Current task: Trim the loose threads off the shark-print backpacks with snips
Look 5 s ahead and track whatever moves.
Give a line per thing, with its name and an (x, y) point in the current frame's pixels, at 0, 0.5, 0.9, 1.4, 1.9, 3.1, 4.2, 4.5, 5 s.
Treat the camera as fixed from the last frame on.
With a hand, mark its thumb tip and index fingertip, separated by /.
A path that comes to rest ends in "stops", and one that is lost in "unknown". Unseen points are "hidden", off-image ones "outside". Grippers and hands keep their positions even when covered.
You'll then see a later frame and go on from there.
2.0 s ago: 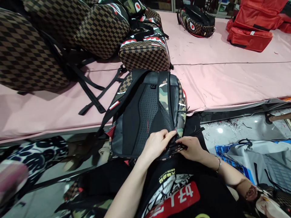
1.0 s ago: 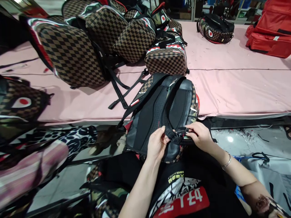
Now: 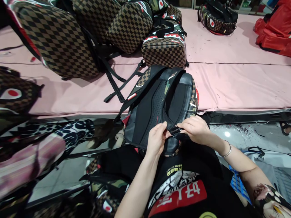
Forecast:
thread snips: (179, 128) (181, 125) (184, 125) (181, 134) (197, 125) (183, 119) (186, 134) (188, 133) (187, 135)
left hand: (169, 123)/(168, 128) (167, 123)/(167, 126) (167, 123)/(167, 128) (166, 123)/(167, 129) (165, 123)/(165, 127) (179, 133)/(175, 130) (177, 133)/(177, 131) stops
right hand: (180, 131)/(177, 126) (183, 125)/(182, 123) (179, 124)/(183, 128) (179, 135)/(175, 134) (189, 125)/(188, 128) (175, 125)/(180, 129) (186, 139)/(186, 135) (188, 135)/(188, 134) (183, 140)/(184, 133)

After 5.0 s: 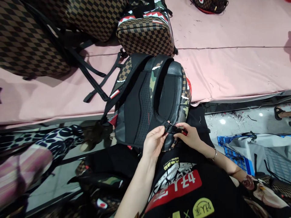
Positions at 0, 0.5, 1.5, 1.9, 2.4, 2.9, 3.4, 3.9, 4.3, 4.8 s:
thread snips: (179, 129) (183, 125) (181, 126) (182, 124) (183, 132) (184, 131) (180, 129) (174, 126) (180, 122) (176, 130)
left hand: (167, 128)/(167, 127) (164, 129)/(168, 125) (171, 134)/(170, 133) (169, 133)/(169, 130) (172, 133)/(171, 129) unknown
right hand: (175, 134)/(176, 127) (181, 130)/(181, 125) (177, 129)/(176, 128) (182, 130)/(182, 125) (182, 137)/(183, 135) (183, 135)/(182, 134) (176, 134)/(177, 129) (170, 130)/(171, 131) (176, 125)/(177, 125) (177, 134)/(175, 129)

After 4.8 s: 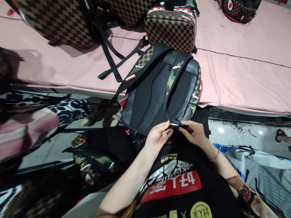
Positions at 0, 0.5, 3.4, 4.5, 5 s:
checkered shark-print backpack: (162, 91) (163, 93) (133, 53) (152, 59) (154, 57)
thread snips: (181, 126) (185, 127) hidden (177, 68) (184, 61)

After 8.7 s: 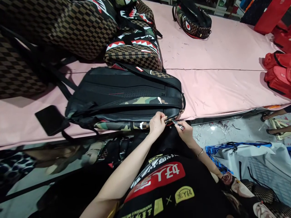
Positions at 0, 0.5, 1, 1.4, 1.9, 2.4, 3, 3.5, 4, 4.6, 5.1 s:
checkered shark-print backpack: (127, 99) (128, 99) (127, 99) (136, 71) (130, 75) (138, 76) (138, 73) (145, 79) (134, 79) (136, 80) (127, 79)
thread snips: (177, 124) (176, 124) (193, 121) (205, 111) (184, 90) (149, 43) (144, 48) (209, 19) (215, 44) (196, 70) (205, 76)
left hand: (165, 117)/(164, 118) (165, 117)/(164, 118) (156, 118)/(161, 110) (105, 75)/(95, 64) (99, 72)/(4, 19) (94, 14)/(97, 29) outside/(77, 13) (152, 13)/outside outside unknown
right hand: (176, 126)/(177, 125) (174, 124)/(175, 124) (194, 122)/(194, 125) (206, 115)/(204, 115) (172, 95)/(179, 81) (147, 54)/(157, 53) (134, 44)/(146, 48) (214, 33)/(209, 38) (213, 51)/(208, 50) (188, 65)/(189, 75) (196, 81)/(204, 66)

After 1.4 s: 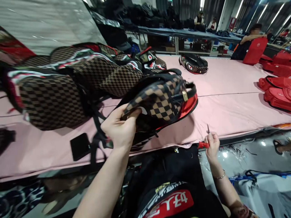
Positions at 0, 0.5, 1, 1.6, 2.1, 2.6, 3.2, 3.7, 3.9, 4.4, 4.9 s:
checkered shark-print backpack: (157, 106) (158, 112) (162, 111) (162, 110) (164, 111) (155, 111) (159, 113) (157, 114) (158, 115) (156, 114) (159, 116)
thread snips: (209, 131) (188, 117) (169, 95) (166, 97) (199, 80) (206, 86) (195, 103) (200, 108) (195, 109) (185, 110) (189, 113)
left hand: (139, 111)/(135, 105) (142, 111)/(115, 96) (145, 86)/(144, 91) (139, 82)/(140, 88) (170, 80)/(166, 68) (130, 69)/(133, 57) (132, 74)/(137, 59) (171, 106)/(168, 108) (171, 106)/(168, 108) (171, 101)/(168, 103) (171, 105)/(168, 107)
right hand: (209, 134)/(209, 135) (181, 121)/(185, 112) (168, 101)/(172, 98) (162, 97)/(167, 97) (202, 87)/(201, 87) (205, 91)/(202, 89) (190, 101)/(191, 106) (195, 111)/(199, 102) (194, 115)/(196, 108) (188, 118)/(188, 116) (188, 119)/(191, 113)

